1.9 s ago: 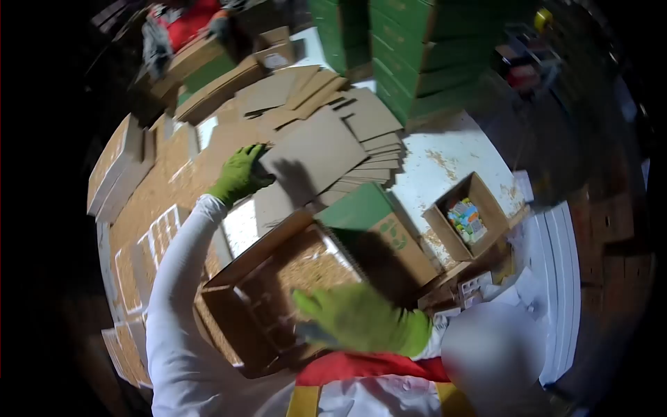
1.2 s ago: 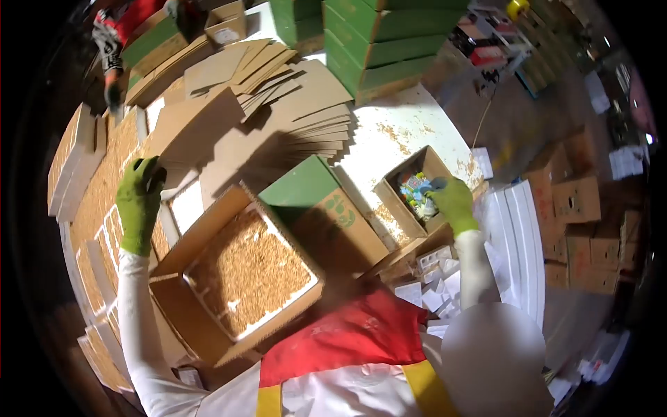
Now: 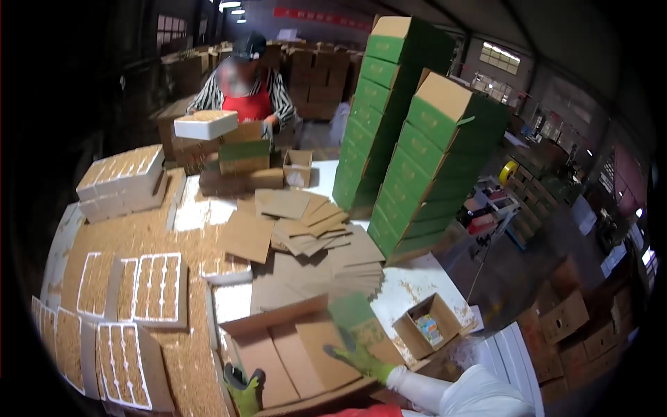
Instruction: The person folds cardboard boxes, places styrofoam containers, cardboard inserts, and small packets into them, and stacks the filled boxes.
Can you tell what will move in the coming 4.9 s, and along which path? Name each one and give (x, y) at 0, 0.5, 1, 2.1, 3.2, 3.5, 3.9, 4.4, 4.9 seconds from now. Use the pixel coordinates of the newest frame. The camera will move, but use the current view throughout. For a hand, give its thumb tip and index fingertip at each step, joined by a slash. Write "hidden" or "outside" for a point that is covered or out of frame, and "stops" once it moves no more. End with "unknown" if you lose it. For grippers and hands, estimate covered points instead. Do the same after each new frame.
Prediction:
green and brown cardboard box: (302, 357) (429, 81) (475, 100) hidden (483, 113) (483, 113) hidden hidden hidden
green and brown cardboard box: (360, 323) (360, 323) (360, 323) (300, 364) (314, 358) (308, 352) (308, 364) (303, 356) (271, 374)
left hand: (257, 372)/(227, 356) (382, 102)/(395, 103) (452, 85)/(446, 94) (283, 356)/(258, 326) (311, 381)/(302, 359) (295, 359)/(287, 340) (274, 364)/(233, 356) (274, 398)/(241, 375) (269, 393)/(240, 381)
right hand: (325, 349)/(338, 322) (509, 122)/(522, 118) (485, 131)/(493, 122) (337, 312)/(329, 291) (283, 311)/(268, 280) (349, 369)/(327, 345) (312, 290)/(301, 264) (377, 350)/(360, 327) (113, 326)/(117, 317)

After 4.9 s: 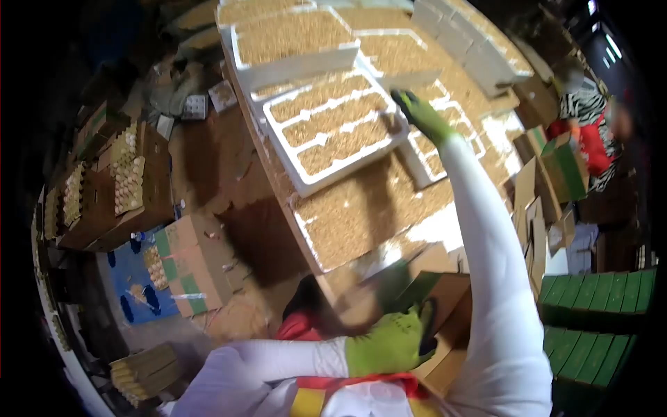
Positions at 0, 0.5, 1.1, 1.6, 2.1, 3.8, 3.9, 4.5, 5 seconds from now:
green and brown cardboard box: (438, 328) (440, 341) (435, 353) (418, 370) (440, 359) (453, 337) stops
styrofoam tray filled with husks: (336, 125) (339, 147) (487, 353) (493, 349) (474, 359) hidden hidden hidden hidden
left hand: (429, 345)/(427, 305) (431, 351)/(424, 304) (433, 339)/(436, 301) (436, 338)/(438, 305) (435, 331)/(440, 298) (293, 314)/(304, 303) (282, 310)/(286, 300) (264, 304)/(261, 296) (268, 312)/(267, 308)
right hand: (396, 101)/(397, 98) (394, 155)/(403, 141) (507, 401)/(508, 384) (521, 384)/(521, 367) (504, 393)/(514, 378) (287, 333)/(297, 315) (281, 320)/(290, 303) (266, 254)/(265, 237) (269, 290)/(272, 289)

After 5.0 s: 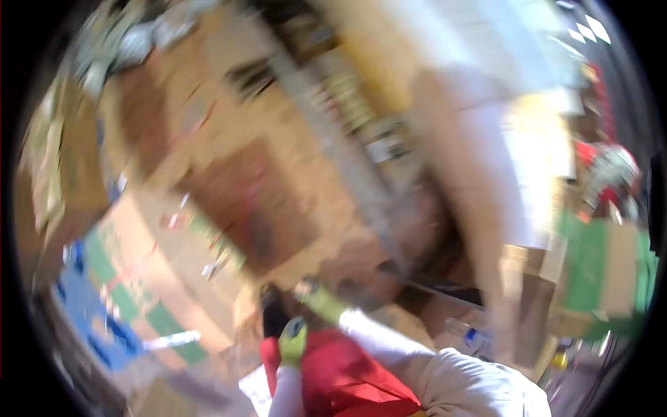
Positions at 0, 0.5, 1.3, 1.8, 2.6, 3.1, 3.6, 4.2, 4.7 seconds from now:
green and brown cardboard box: (604, 271) (604, 271) (604, 271) (604, 271) (604, 271) (604, 271) (604, 271) (577, 289) hidden
cardboard insert sheet: hidden hidden hidden (602, 226) (615, 213) (615, 299) (612, 297) (576, 287) hidden
left hand: (305, 326)/(300, 319) (290, 353)/(291, 346) (606, 273)/(600, 253) (604, 206)/(612, 206) (636, 169)/(631, 158) (631, 306)/(630, 307) (626, 317)/(622, 316) (592, 272)/(588, 231) unknown

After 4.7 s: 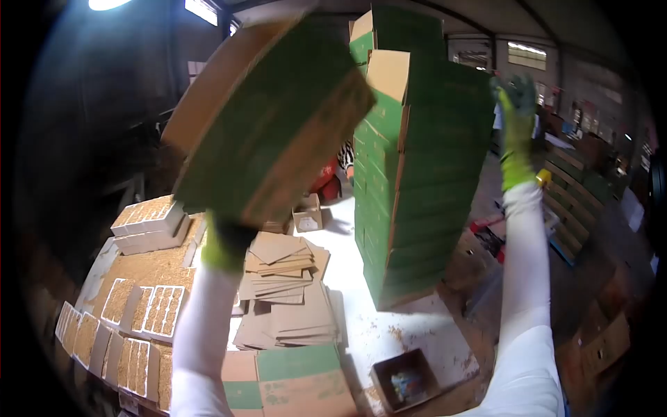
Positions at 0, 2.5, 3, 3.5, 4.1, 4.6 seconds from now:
green and brown cardboard box: (269, 125) (422, 55) (422, 55) (422, 55) hidden hidden
green and brown cardboard box: (290, 384) hidden (217, 387) (195, 383) (207, 387) (200, 395)

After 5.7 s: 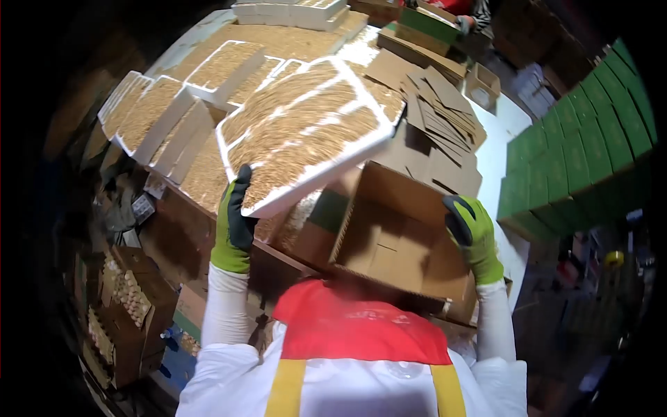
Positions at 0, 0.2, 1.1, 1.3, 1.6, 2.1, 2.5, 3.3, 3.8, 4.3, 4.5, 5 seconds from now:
green and brown cardboard box: (401, 235) (398, 279) (403, 257) (404, 256) (404, 256) (404, 256) (404, 256) (404, 256) (404, 256) (429, 218) (574, 156) hidden
styrofoam tray filled with husks: (304, 133) (416, 195) (394, 256) (394, 256) (394, 256) (394, 256) (394, 256) (394, 256) hidden hidden hidden hidden
cardboard insert sheet: hidden hidden (406, 166) (406, 166) (406, 166) (406, 166) (414, 166) (446, 177) (416, 263) (417, 225) hidden hidden
small colorful packet: hidden hidden hidden hidden hidden (497, 298) (487, 295) (430, 275) hidden hidden hidden hidden
left hand: (244, 180)/(251, 166) (337, 201)/(343, 179) (351, 234)/(353, 200) (412, 172)/(415, 146) (443, 188)/(462, 173) (433, 173)/(433, 159) (452, 182)/(428, 159) (421, 216)/(420, 203) (333, 218)/(341, 195) (416, 200)/(406, 174) (551, 116)/(545, 113) unknown
right hand: (452, 221)/(452, 200) (516, 217)/(490, 190) (427, 266)/(449, 256) (401, 281)/(410, 249) (504, 287)/(516, 274) (485, 303)/(490, 306) (467, 280)/(469, 263) (528, 277)/(540, 263) (480, 289)/(492, 273) (459, 249)/(470, 224) (607, 209)/(608, 176) unknown

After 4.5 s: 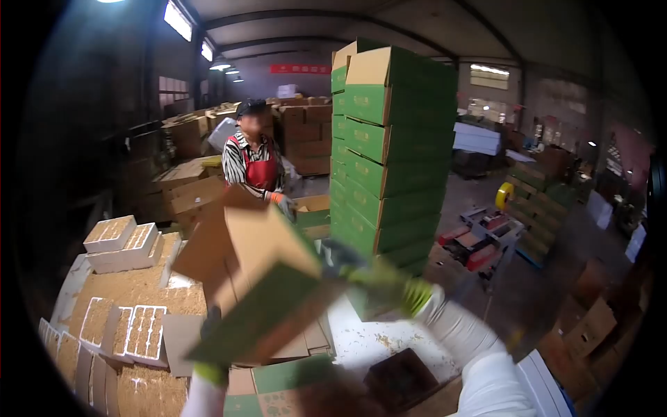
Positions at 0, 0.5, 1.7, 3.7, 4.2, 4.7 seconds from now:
green and brown cardboard box: (261, 276) (401, 60) hidden hidden hidden (354, 55)
green and brown cardboard box: (287, 388) (287, 388) (287, 388) (287, 388) (287, 388) outside
stack of green boxes: (394, 188) (394, 188) (396, 216) (406, 201) (384, 245) (384, 245)
left hand: (208, 280)/(231, 268) (352, 38)/(359, 51) (377, 301)/(350, 285) (372, 78)/(368, 72) outside (182, 416)/(176, 398)
right hand: (333, 268)/(327, 236) (450, 89)/(445, 81) (478, 91)/(477, 85) (460, 100)/(468, 95) (348, 398)/(357, 369) (313, 398)/(312, 376)

